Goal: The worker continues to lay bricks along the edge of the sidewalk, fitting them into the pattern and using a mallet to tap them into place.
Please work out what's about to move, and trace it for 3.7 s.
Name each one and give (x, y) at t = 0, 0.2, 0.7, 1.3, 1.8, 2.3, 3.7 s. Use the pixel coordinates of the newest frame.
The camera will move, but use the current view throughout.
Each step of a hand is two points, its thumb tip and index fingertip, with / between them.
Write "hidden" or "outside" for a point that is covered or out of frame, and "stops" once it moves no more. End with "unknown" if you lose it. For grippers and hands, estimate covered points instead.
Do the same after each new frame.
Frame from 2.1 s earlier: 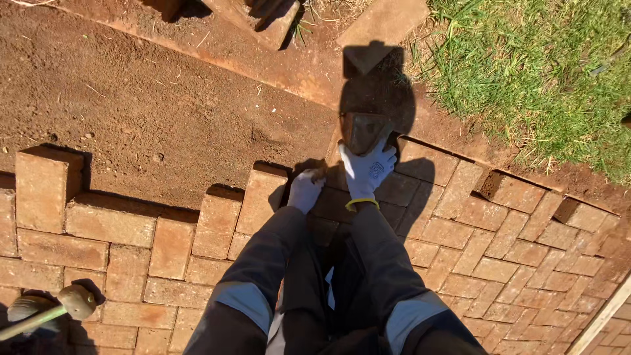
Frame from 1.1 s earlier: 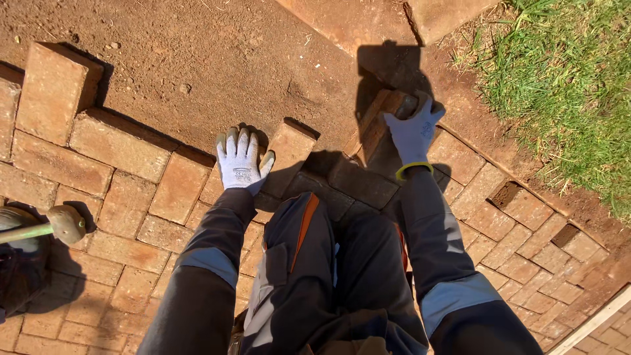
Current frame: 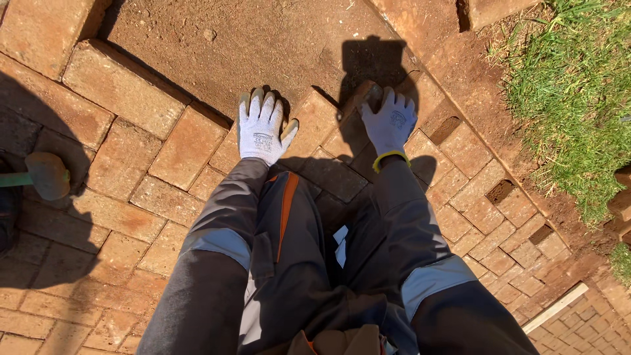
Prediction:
worn brown paving brick: (363, 105) (371, 100) (466, 48) outside (375, 101) (378, 106) (414, 118)
left hand: (298, 124)/(281, 103) (303, 126)/(285, 103) (317, 120)/(314, 84) (311, 106)/(312, 81) (319, 115)/(308, 87) (318, 106)/(315, 83) (347, 74)/(354, 73)
right hand: (363, 106)/(391, 94) (362, 133)/(391, 97) (448, 58)/(476, 28) (477, 30)/outside (362, 123)/(412, 115) (346, 125)/(404, 119) (388, 116)/(431, 137)

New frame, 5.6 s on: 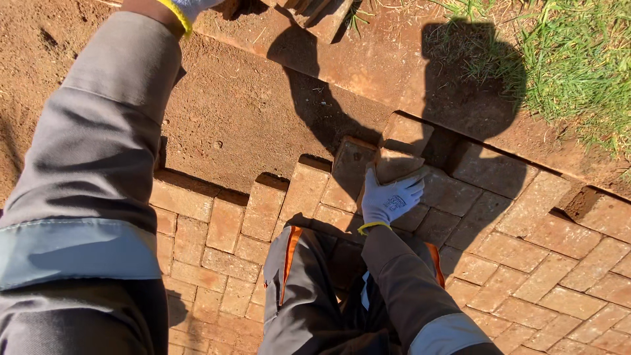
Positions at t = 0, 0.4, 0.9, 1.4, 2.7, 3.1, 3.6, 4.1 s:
worn brown paving brick: (397, 166) (398, 162) (397, 165) (399, 163) (398, 166) (395, 167) (197, 206) (218, 182)
reddish-brown paving brick: (227, 7) (388, 69) (204, 121) (208, 156) (230, 182) stops
left hand: (353, 36)/outside (352, 81)/(367, 48) (240, 150)/(189, 125) (214, 180)/(184, 139) (209, 160)/(191, 163) (188, 175)/(187, 172) (175, 172)/(186, 175) (190, 169)/(186, 175)
right hand: (365, 170)/(419, 179) (371, 170)/(422, 177) (370, 166)/(425, 176) (375, 164)/(428, 177) (372, 165)/(424, 177) (364, 176)/(422, 177) (201, 231)/(207, 191) (211, 207)/(229, 158)

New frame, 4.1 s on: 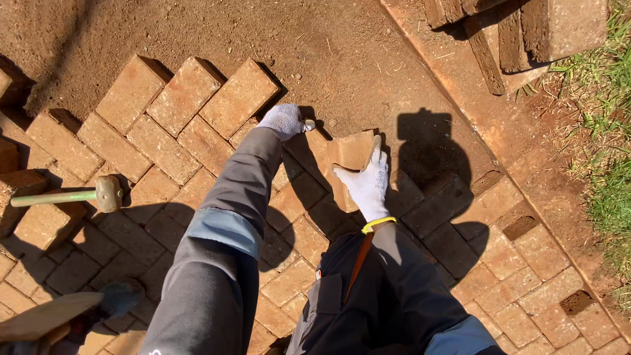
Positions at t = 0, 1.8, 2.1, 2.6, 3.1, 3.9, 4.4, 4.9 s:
worn brown paving brick: (354, 154) (458, 204) (464, 205) (463, 210) (455, 204) (452, 201) (452, 198) (447, 195)
reddish-brown paving brick: hidden outside outside (403, 16) (321, 84) (311, 96) (314, 92) (299, 93)
left hand: (317, 128)/(300, 131) outside outside (396, 53)/outside (323, 113)/(313, 65) (341, 70)/(325, 26) (330, 112)/(327, 74) (275, 166)/(260, 136)
right hand: (333, 174)/(377, 138) (433, 223)/(475, 202) (435, 224)/(480, 202) (438, 224)/(489, 204) (431, 222)/(482, 203) (428, 219)/(477, 202) (427, 220)/(478, 201) (421, 217)/(473, 195)

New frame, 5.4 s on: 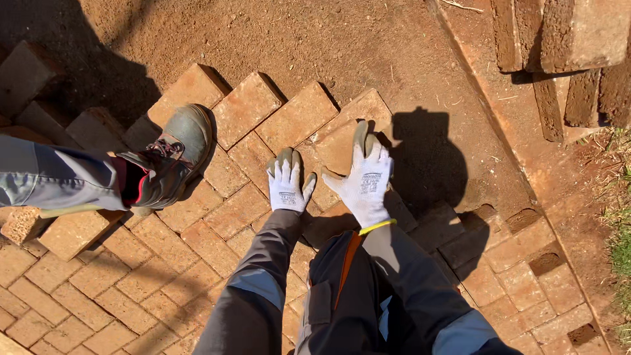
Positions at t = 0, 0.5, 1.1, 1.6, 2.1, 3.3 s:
worn brown paving brick: (341, 148) (332, 147) (417, 212) (488, 252) (384, 186) (512, 246)
left hand: (315, 186)/(298, 165) (314, 185)/(298, 164) (317, 181)/(299, 161) (371, 133)/(370, 105) (403, 123)/(395, 110) (389, 150)/(390, 148)
right hand: (317, 180)/(355, 146) (302, 173)/(346, 133) (414, 229)/(437, 213) (458, 264)/(512, 256) (363, 211)/(393, 182) (486, 253)/(529, 257)

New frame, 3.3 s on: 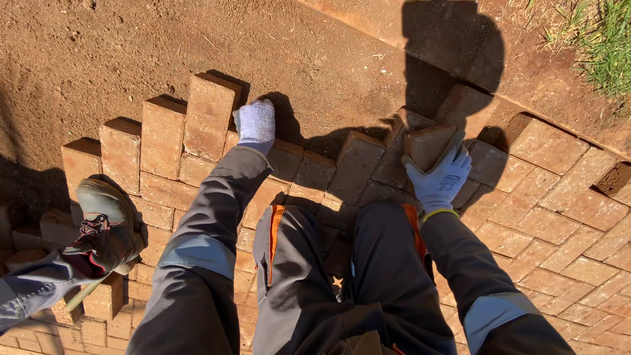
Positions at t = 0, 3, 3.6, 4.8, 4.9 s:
speckled brown paving brick: hidden hidden outside (349, 178) (350, 179)
right hand: (404, 168)/(453, 148) (407, 168)/(451, 148) (411, 169)/(467, 142) (405, 167)/(447, 151) (407, 167)/(449, 150)

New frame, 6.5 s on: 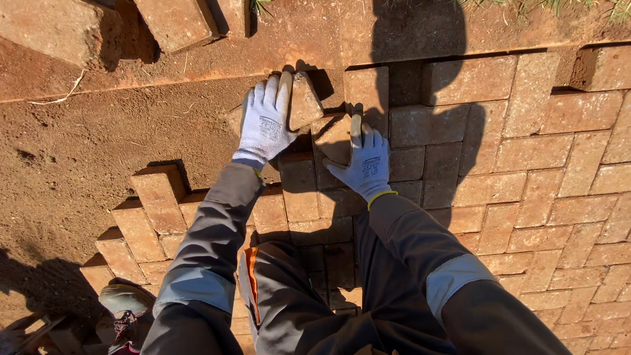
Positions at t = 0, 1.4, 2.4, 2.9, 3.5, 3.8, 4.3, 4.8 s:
worn brown paving brick: (334, 138) (338, 139) (335, 139) (342, 127) (334, 103) (333, 105) (330, 100) (328, 99)
speckled brown paving brick: (280, 106) (309, 92) (299, 99) (296, 98) (286, 96) stops
left hand: (298, 137)/(285, 86) (296, 124)/(293, 72) (287, 97)/(266, 93) (276, 108)/(266, 95) (293, 118)/(264, 90) (284, 115)/(262, 89) (283, 122)/(266, 94) outside
right hand: (327, 169)/(352, 129) (327, 169)/(352, 134) (321, 167)/(354, 134) (323, 146)/(370, 114) (312, 138)/(348, 109) (312, 137)/(345, 111) (314, 134)/(345, 108) (311, 134)/(341, 104)

